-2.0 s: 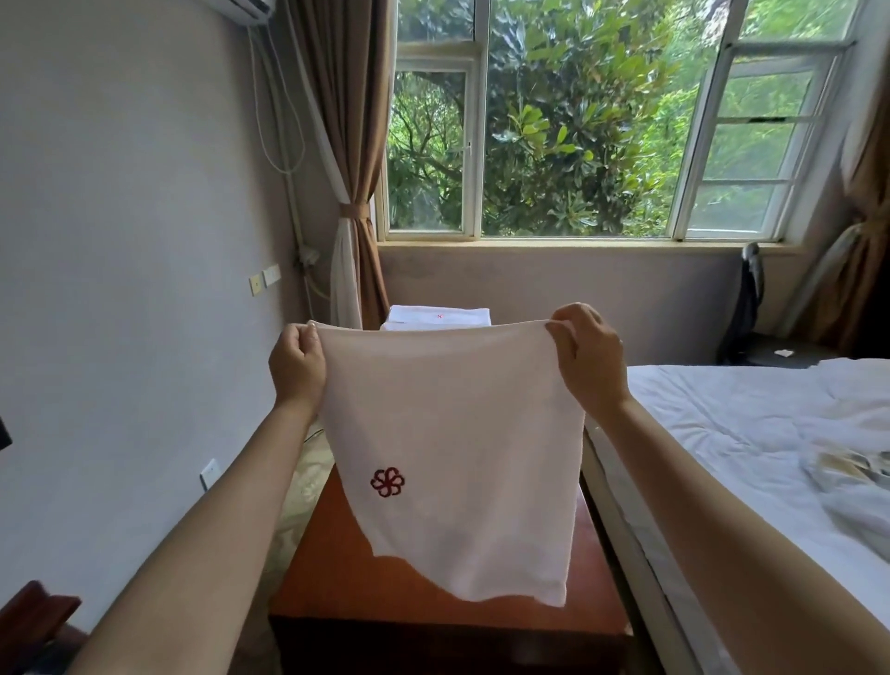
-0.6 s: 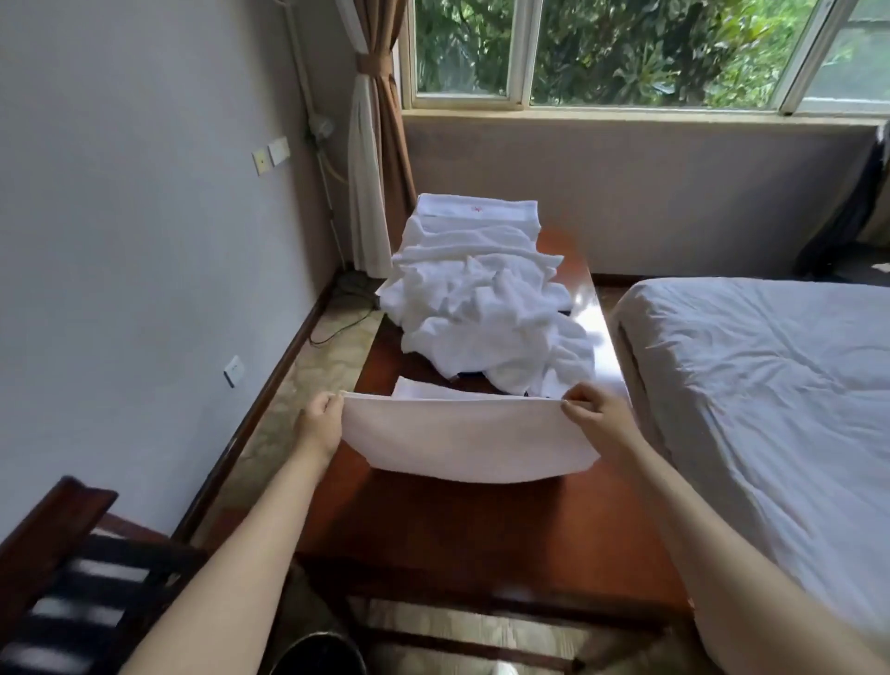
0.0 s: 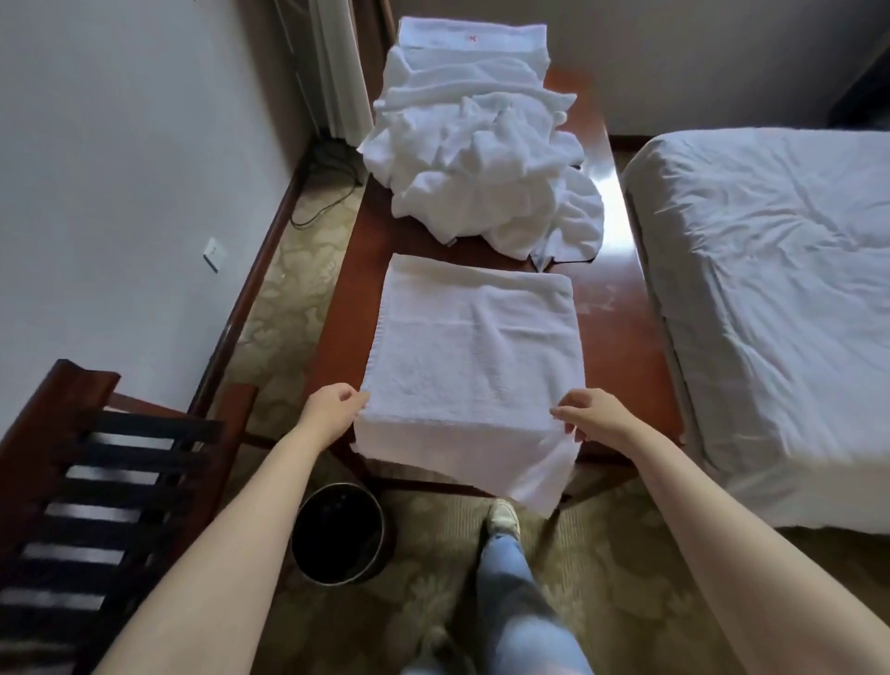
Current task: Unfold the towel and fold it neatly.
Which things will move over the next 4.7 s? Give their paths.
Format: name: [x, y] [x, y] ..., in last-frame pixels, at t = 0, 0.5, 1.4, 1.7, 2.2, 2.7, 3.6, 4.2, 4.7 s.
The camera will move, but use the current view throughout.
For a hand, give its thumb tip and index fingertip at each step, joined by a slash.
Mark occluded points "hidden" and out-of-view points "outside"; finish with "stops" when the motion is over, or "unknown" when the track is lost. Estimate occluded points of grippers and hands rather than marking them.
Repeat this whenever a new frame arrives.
white towel with red flower: [470, 373] [484, 359] [492, 350] [494, 355] [475, 371] [478, 357] [479, 362] [483, 347] [488, 329]
left hand: [368, 389]/[359, 411] [490, 309]/[483, 305] [480, 276]/[468, 271] [478, 275]/[464, 275] [410, 273]/[385, 267] [411, 272]/[410, 279] [392, 268]/[390, 277] [394, 240]/[395, 240] [357, 210]/[358, 207]
right hand: [552, 407]/[557, 414] [572, 299]/[582, 293] [562, 259]/[565, 265] [556, 261]/[574, 268] [496, 277]/[496, 258] [465, 265]/[470, 270] [554, 273]/[570, 280] [567, 273]/[573, 267] [605, 211]/[609, 217]

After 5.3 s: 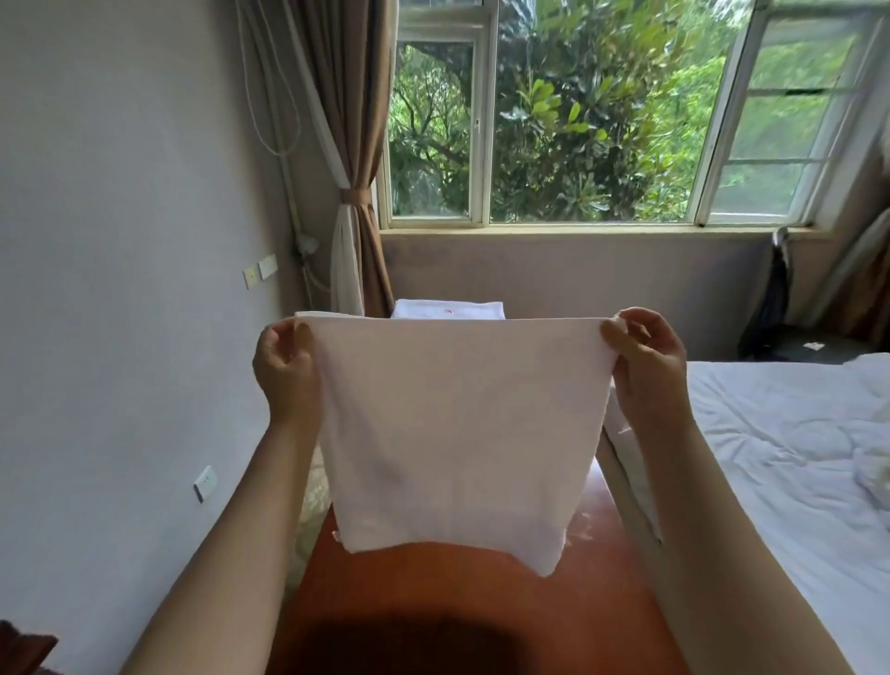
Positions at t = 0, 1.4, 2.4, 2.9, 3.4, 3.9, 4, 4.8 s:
white towel with red flower: [456, 434] [451, 529] [454, 523] [450, 565] [448, 564] [448, 564] [448, 564] [453, 555]
left hand: [300, 321]/[304, 319] [366, 425]/[373, 420] [360, 583]/[340, 572] [327, 656]/[313, 633] [450, 587]/[439, 577] [495, 574]/[486, 577] [503, 589]/[498, 590] [537, 652]/[530, 631]
right hand: [603, 328]/[623, 317] [527, 416]/[530, 408] [533, 584]/[557, 569] outside/[558, 657] [556, 591]/[570, 584] [562, 500]/[545, 480] [564, 497]/[533, 470] [538, 482]/[522, 485]

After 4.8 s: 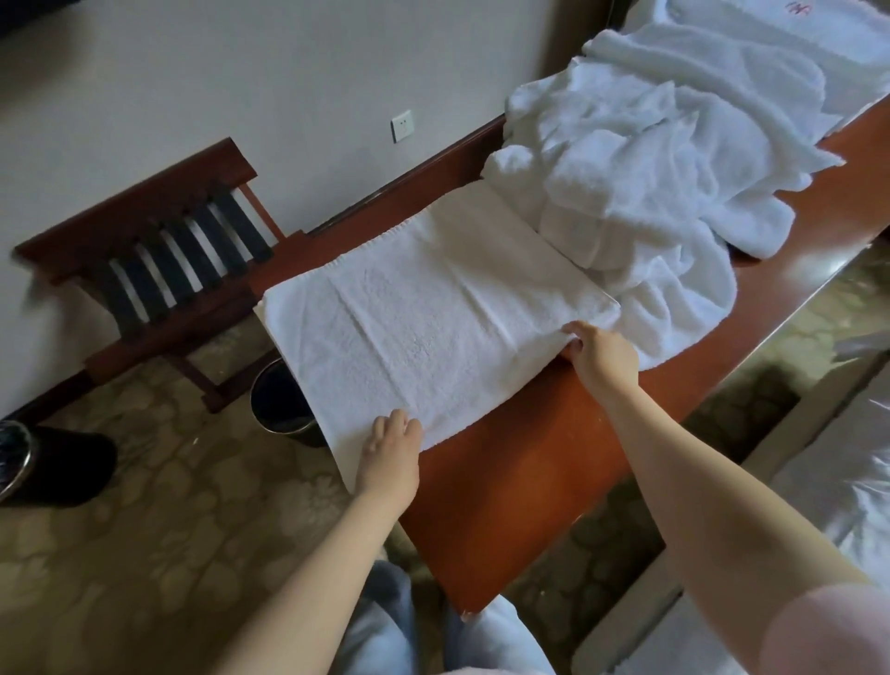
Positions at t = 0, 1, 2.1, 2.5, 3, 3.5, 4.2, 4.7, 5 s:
white towel with red flower: [434, 323] [399, 365] [412, 348] [412, 345] [415, 354] [418, 341] [443, 323] [427, 341] [428, 342]
left hand: [400, 445]/[415, 430] [245, 455]/[262, 437] [315, 280]/[312, 282] [317, 276]/[312, 282] [340, 299]/[334, 289] [345, 267]/[329, 264] [330, 292]/[351, 293] [431, 370]/[438, 327] [433, 375]/[439, 324]
right hand: [583, 342]/[566, 329] [535, 436]/[535, 431] [510, 289]/[513, 293] [522, 285]/[528, 292] [462, 305]/[466, 280] [483, 317]/[499, 300] [473, 402]/[470, 380] [521, 398]/[590, 391] [504, 407]/[542, 429]

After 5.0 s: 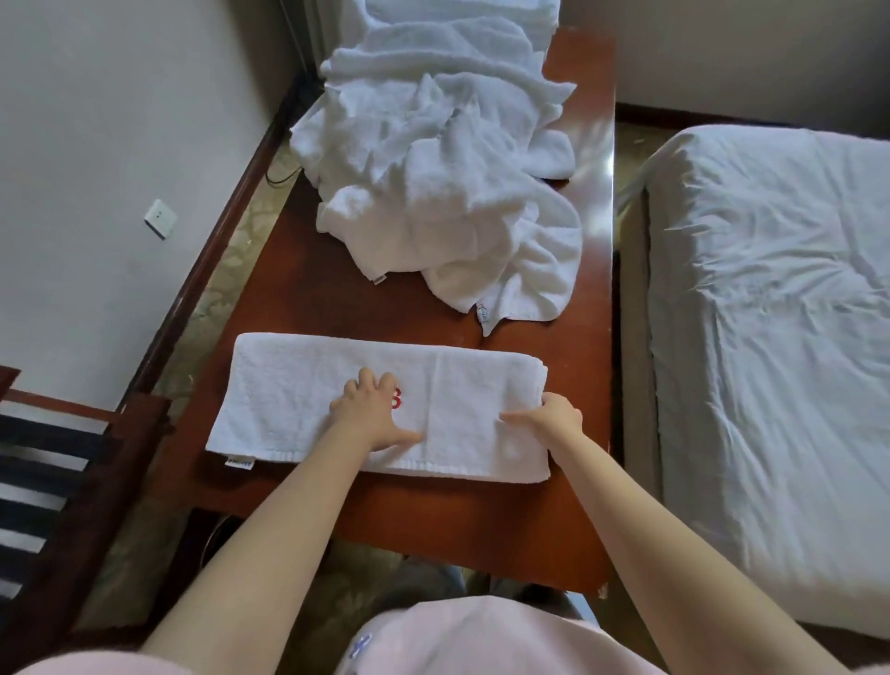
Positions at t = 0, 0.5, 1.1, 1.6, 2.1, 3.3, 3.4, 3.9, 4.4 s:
white towel with red flower: [387, 406] [385, 397] [402, 398] [536, 364] [700, 210] outside outside outside outside
left hand: [421, 432]/[387, 385] [289, 381]/[243, 369] [293, 402]/[265, 361] [425, 369]/[394, 331] [622, 170]/[605, 120] outside outside outside outside
right hand: [498, 411]/[532, 404] [511, 385]/[528, 378] [516, 358]/[524, 353] [630, 301]/[652, 236] [823, 148]/[835, 112] outside outside outside outside

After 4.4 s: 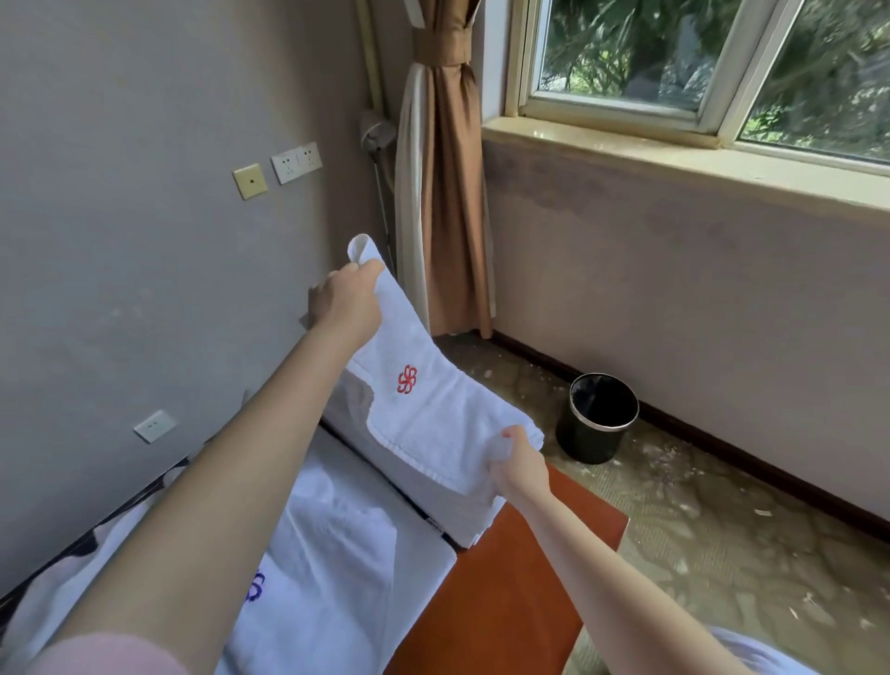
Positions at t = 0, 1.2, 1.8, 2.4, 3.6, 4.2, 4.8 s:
white towel with red flower: [417, 387] [410, 398] [408, 412] [412, 414] [405, 401] [410, 406] [416, 397]
left hand: [355, 291]/[370, 274] [324, 307]/[336, 270] [324, 343]/[304, 341] [297, 347]/[286, 354] [448, 449]/[412, 463] [463, 479]/[414, 445] [320, 514]/[303, 494]
right hand: [500, 463]/[500, 433] [363, 330]/[378, 289] [352, 328]/[371, 324] [338, 315]/[349, 311] [476, 415]/[490, 406] [502, 415]/[499, 384] [366, 502]/[366, 461]

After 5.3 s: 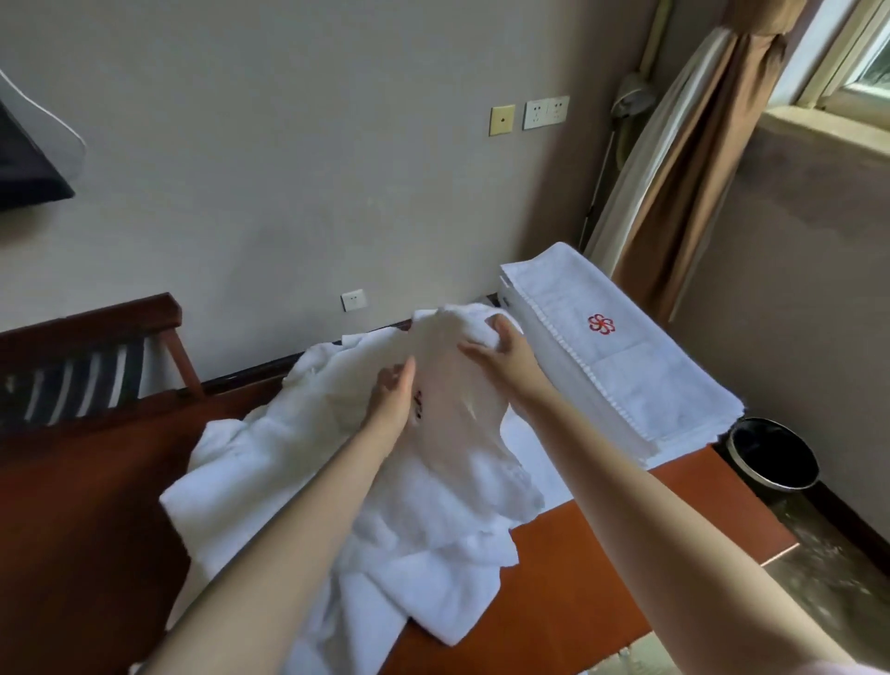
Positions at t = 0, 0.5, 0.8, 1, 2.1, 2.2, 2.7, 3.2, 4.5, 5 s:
white towel with purple flower: [445, 425] [348, 392] [248, 456] [203, 538] [56, 648] [31, 659] [85, 594] [146, 557] [104, 602] [115, 610]
left hand: [407, 352]/[418, 366] [201, 276]/[253, 284] [27, 372]/[50, 381] outside outside outside outside outside outside outside/[33, 632]
right hand: [454, 339]/[474, 339] [277, 285]/[296, 282] [44, 378]/[100, 317] outside outside outside outside [25, 424]/[86, 398] outside/[16, 657] outside

